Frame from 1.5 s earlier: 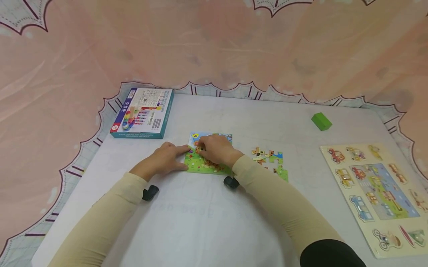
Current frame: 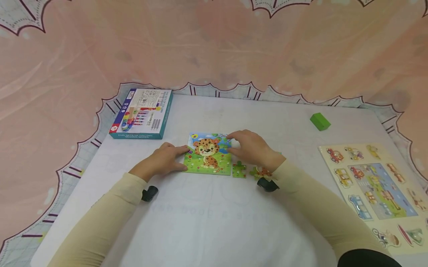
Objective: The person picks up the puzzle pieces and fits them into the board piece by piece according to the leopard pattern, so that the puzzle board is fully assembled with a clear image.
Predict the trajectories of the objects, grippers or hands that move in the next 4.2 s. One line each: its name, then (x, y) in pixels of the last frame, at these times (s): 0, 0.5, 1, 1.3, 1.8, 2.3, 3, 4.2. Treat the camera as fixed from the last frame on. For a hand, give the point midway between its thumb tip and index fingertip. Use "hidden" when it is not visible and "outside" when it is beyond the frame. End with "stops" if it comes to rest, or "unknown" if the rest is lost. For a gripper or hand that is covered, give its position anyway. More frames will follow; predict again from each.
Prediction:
jigsaw piece with leopard face: hidden hidden (257, 154) (257, 153) (257, 153) (253, 152) (244, 149) (215, 149)
right hand: (223, 145) (240, 149) (254, 154) (257, 156) (256, 155) (252, 154) (244, 151) (216, 151)

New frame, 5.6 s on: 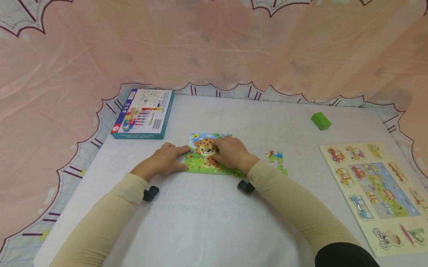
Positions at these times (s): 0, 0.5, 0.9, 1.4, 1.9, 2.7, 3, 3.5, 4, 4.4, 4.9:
right hand: (208, 153) (208, 152) (207, 152) (206, 152) (210, 145) (238, 147) (248, 149) (265, 153) (273, 155) (273, 156) (269, 153)

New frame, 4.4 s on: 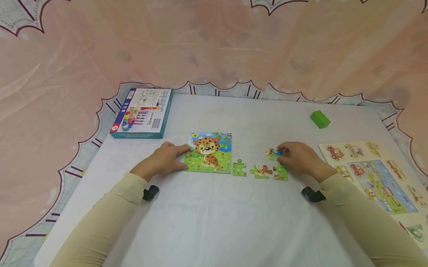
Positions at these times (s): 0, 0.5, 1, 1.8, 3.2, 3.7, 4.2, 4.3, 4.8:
blue and green jigsaw piece: (274, 154) (271, 150) (258, 151) (237, 155) (225, 151) stops
right hand: (273, 154) (269, 152) (257, 151) (235, 154) (222, 151) (218, 151) stops

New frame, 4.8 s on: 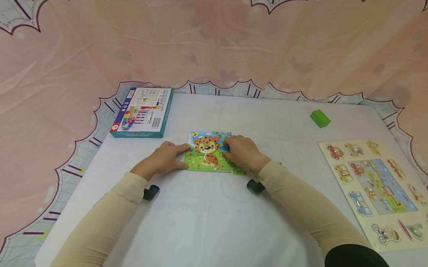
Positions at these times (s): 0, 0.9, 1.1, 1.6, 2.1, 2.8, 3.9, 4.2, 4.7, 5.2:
green grass corner jigsaw piece: (238, 170) (238, 170) (238, 170) (238, 170) (238, 170) (238, 167) (237, 162) (237, 161) (228, 160) (219, 161)
right hand: (218, 149) (218, 150) (218, 150) (222, 150) (234, 160) (236, 165) (236, 162) (236, 161) (229, 160) (217, 161)

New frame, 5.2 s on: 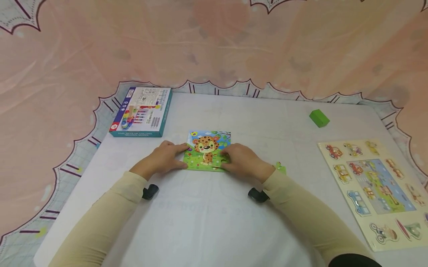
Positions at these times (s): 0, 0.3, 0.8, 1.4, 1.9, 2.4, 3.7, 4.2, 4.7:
green grass corner jigsaw piece: (218, 160) (212, 161) (202, 160) (195, 160) stops
right hand: (217, 160) (211, 161) (203, 162) (196, 161) (193, 160) (192, 160) (194, 158) (214, 156) (237, 159)

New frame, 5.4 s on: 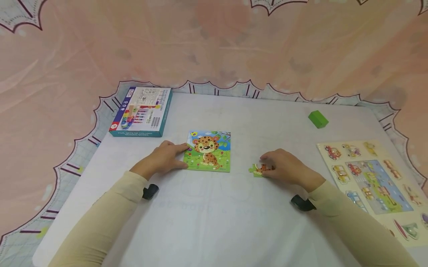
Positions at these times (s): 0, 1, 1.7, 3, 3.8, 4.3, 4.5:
jigsaw piece with leopard body: (259, 170) (253, 165) (230, 162) (209, 159) stops
right hand: (257, 167) (252, 166) (230, 162) (208, 162) stops

